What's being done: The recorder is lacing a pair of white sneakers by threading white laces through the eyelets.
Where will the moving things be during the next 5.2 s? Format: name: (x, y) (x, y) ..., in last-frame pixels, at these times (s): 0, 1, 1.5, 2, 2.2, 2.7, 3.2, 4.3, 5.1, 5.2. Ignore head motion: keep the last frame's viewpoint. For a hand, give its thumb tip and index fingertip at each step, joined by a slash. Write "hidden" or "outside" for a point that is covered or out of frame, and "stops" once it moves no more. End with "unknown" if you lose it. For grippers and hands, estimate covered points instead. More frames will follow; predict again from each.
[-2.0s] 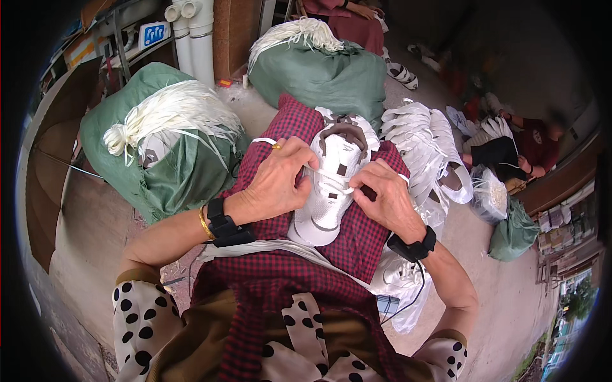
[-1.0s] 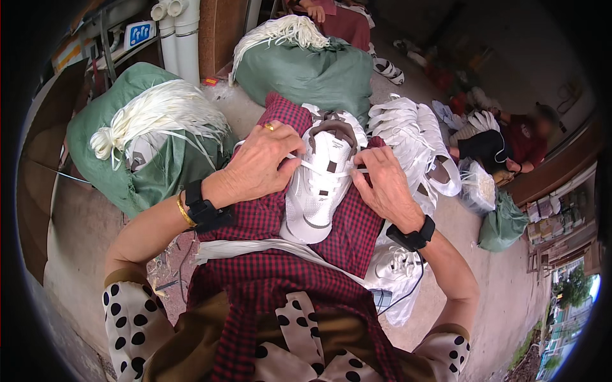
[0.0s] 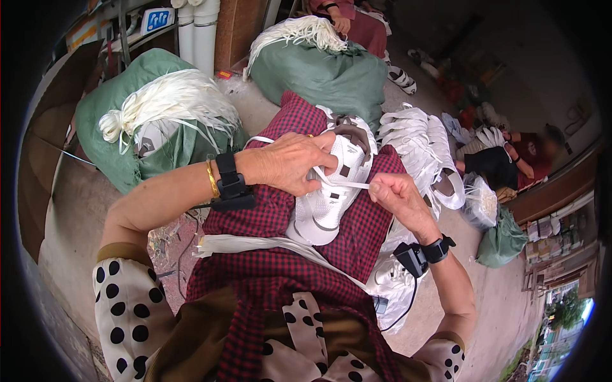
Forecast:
white sneaker with grey lining: (331, 183) (327, 184) (326, 183) (333, 183) (330, 183) (333, 183) (357, 191) (333, 184) stops
flat white shoelace: (335, 184) (329, 171) (331, 185) (338, 180) (337, 179) (338, 179) (360, 186) (333, 190) stops
left hand: (312, 183)/(323, 172) (319, 172)/(332, 162) (311, 169)/(332, 159) (313, 169)/(318, 162) (311, 165)/(306, 159) (256, 135)/(260, 129) (90, 63)/(94, 51) (311, 166)/(316, 163) (313, 172)/(322, 160) (315, 168)/(327, 156)
right hand: (372, 183)/(376, 201) (333, 194)/(339, 189) (349, 204)/(354, 198) (377, 187)/(382, 187) (390, 185)/(390, 185) (416, 204)/(415, 199) (524, 233)/(526, 227) (364, 186)/(367, 185) (356, 183)/(360, 174) (357, 183)/(361, 174)

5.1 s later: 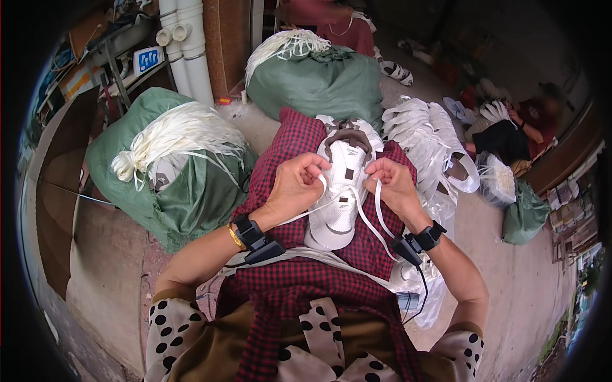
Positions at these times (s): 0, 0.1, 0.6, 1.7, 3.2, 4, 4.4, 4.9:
left hand: (320, 181)/(328, 168) (322, 177)/(331, 163) (317, 177)/(323, 172) (342, 166)/(338, 168) (334, 171)/(333, 174) (345, 164)/(358, 123) (344, 179)/(370, 146) (346, 172)/(365, 142)
right hand: (364, 184)/(366, 175) (365, 184)/(367, 175) (337, 177)/(339, 167) (356, 152)/(357, 138) (336, 144)/(345, 153) (366, 146)/(365, 139) (366, 180)/(368, 167) (422, 166)/(426, 162)

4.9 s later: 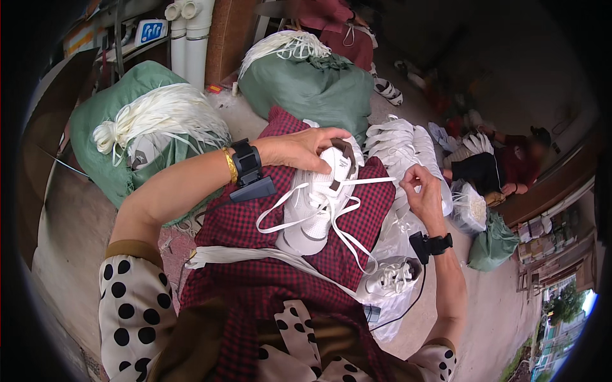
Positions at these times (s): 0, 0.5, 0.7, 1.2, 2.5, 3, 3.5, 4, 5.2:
left hand: (328, 179)/(351, 152) (332, 186)/(333, 185) (329, 189)/(333, 188) (297, 157)/(298, 160) (325, 175)/(336, 168) (322, 181)/(338, 164) (318, 184)/(318, 177) (235, 127)/(228, 124) (298, 155)/(293, 150)
right hand: (401, 184)/(406, 181) (355, 201)/(360, 198) (349, 198)/(355, 198) (350, 201)/(350, 173) (342, 190)/(343, 191) (337, 189)/(337, 187) (334, 190)/(341, 183) (351, 190)/(355, 183) (350, 182)/(356, 185)

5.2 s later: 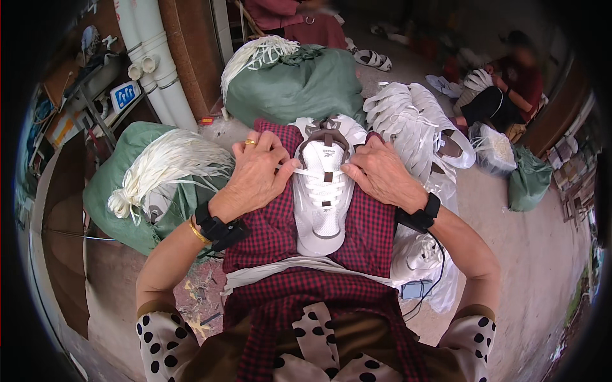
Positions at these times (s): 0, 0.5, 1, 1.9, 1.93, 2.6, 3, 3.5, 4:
left hand: (286, 162)/(281, 158) (304, 175)/(299, 173) (308, 168)/(301, 164) (261, 168)/(258, 160) (253, 165)/(250, 159) (96, 166)/(95, 152) (263, 144)/(272, 133) (294, 172)/(303, 167) (292, 170)/(300, 165)
right hand: (348, 169)/(357, 170) (321, 158)/(329, 139) (329, 152)/(331, 149) (384, 185)/(385, 177) (391, 185)/(391, 178) (535, 198)/(537, 190) (377, 169)/(376, 165) (350, 173)/(354, 174) (344, 176)/(349, 172)

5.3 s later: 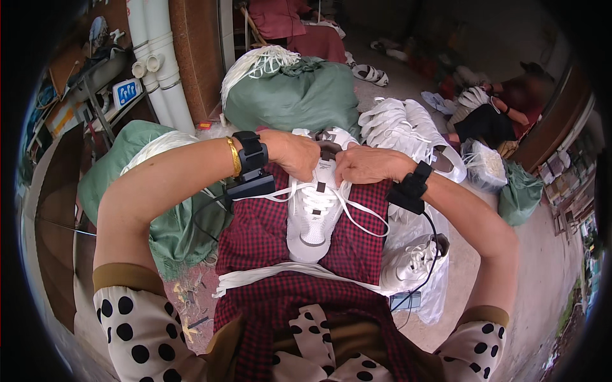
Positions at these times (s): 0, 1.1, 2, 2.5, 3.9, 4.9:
flat white shoelace: (318, 195) (321, 188) (321, 179) stops
left hand: (298, 177)/(295, 174) (346, 146)/(345, 156) (283, 177)/(283, 166) (296, 195)/(297, 183) (281, 192)/(279, 178) (277, 177)/(277, 170)
right hand: (351, 178)/(341, 184) (328, 163)/(324, 161) (373, 183)/(370, 170) (343, 206)/(344, 199) (361, 193)/(352, 184) (350, 201)/(350, 195)

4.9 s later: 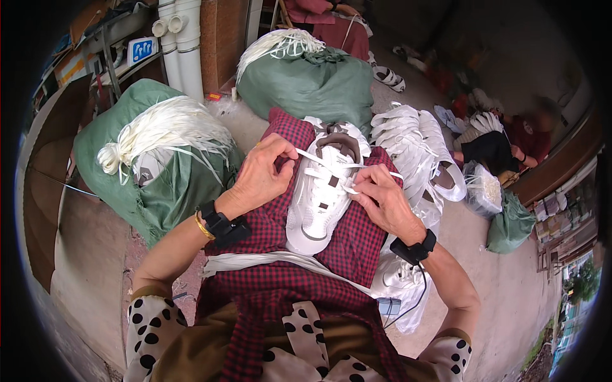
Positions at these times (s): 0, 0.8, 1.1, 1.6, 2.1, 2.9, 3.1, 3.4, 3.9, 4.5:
left hand: (289, 162)/(290, 155) (288, 168)/(290, 162) (294, 157)/(298, 149) (294, 148)/(293, 144) (294, 147)/(294, 141) (286, 151)/(281, 143) (278, 149)/(279, 142) (278, 149)/(280, 142) (273, 151)/(277, 146) (226, 138)/(230, 132)
right hand: (358, 199)/(359, 194) (358, 193)/(362, 186) (366, 186)/(367, 182) (372, 190)/(364, 163) (363, 166)/(363, 161) (384, 182)/(387, 175) (389, 181)/(390, 178) (380, 180)/(380, 181) (381, 182)/(379, 181) (427, 191)/(427, 188)

